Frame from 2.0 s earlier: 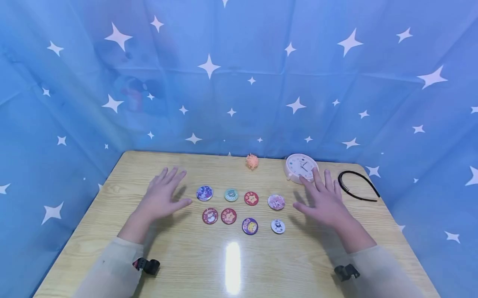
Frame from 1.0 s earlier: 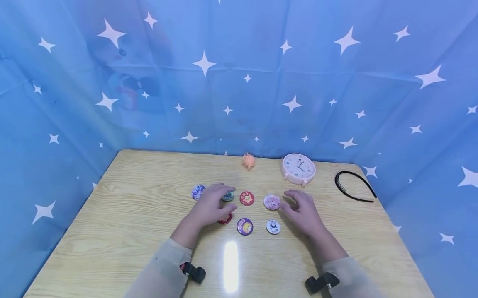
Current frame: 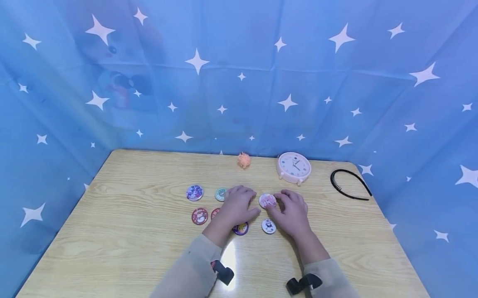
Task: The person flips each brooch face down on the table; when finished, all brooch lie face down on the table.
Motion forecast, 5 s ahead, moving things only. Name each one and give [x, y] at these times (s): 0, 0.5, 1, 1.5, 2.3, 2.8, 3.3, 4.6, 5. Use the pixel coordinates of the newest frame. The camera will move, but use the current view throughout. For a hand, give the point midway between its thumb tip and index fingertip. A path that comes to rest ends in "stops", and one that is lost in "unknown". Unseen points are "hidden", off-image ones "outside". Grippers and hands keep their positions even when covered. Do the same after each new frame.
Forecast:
left hand: [263, 201] [268, 200] [268, 202] [269, 201] [271, 197] [268, 192] [271, 196] stops

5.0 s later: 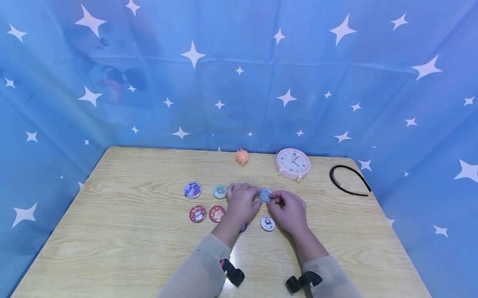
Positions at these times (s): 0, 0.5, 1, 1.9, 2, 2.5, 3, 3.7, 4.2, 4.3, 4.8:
left hand: [268, 196] [273, 200] [272, 211] [270, 218] [269, 219] [270, 222] stops
right hand: [276, 200] [277, 200] [279, 205] [279, 221] stops

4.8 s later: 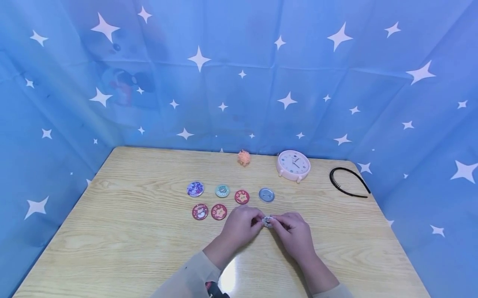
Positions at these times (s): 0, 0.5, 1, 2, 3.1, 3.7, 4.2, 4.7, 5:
left hand: [270, 221] [270, 219] [271, 225] [271, 224] [245, 222] stops
right hand: [276, 220] [277, 218] [276, 220] [274, 224] [272, 222] [252, 223] [252, 221] [250, 225] [249, 225]

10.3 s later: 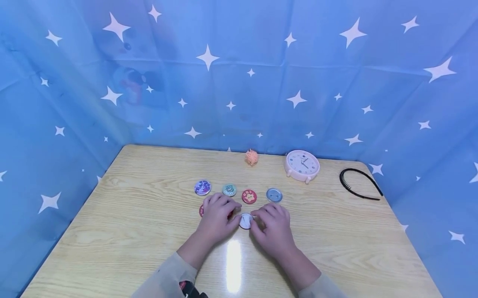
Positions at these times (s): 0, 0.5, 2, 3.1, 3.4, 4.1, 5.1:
left hand: [247, 212] [244, 198] [251, 196] stops
right hand: [257, 219] [261, 200] [257, 197] stops

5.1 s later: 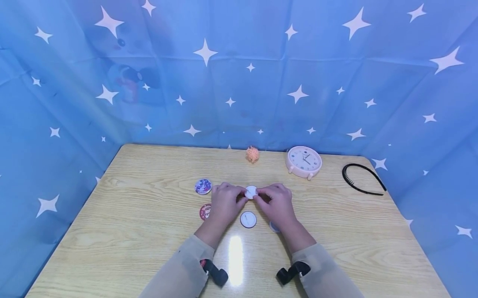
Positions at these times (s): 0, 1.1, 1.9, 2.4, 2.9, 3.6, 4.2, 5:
left hand: [253, 195] [249, 201] [229, 209] [231, 211] [234, 211] [233, 211] stops
right hand: [260, 194] [263, 194] [251, 204] [239, 213] stops

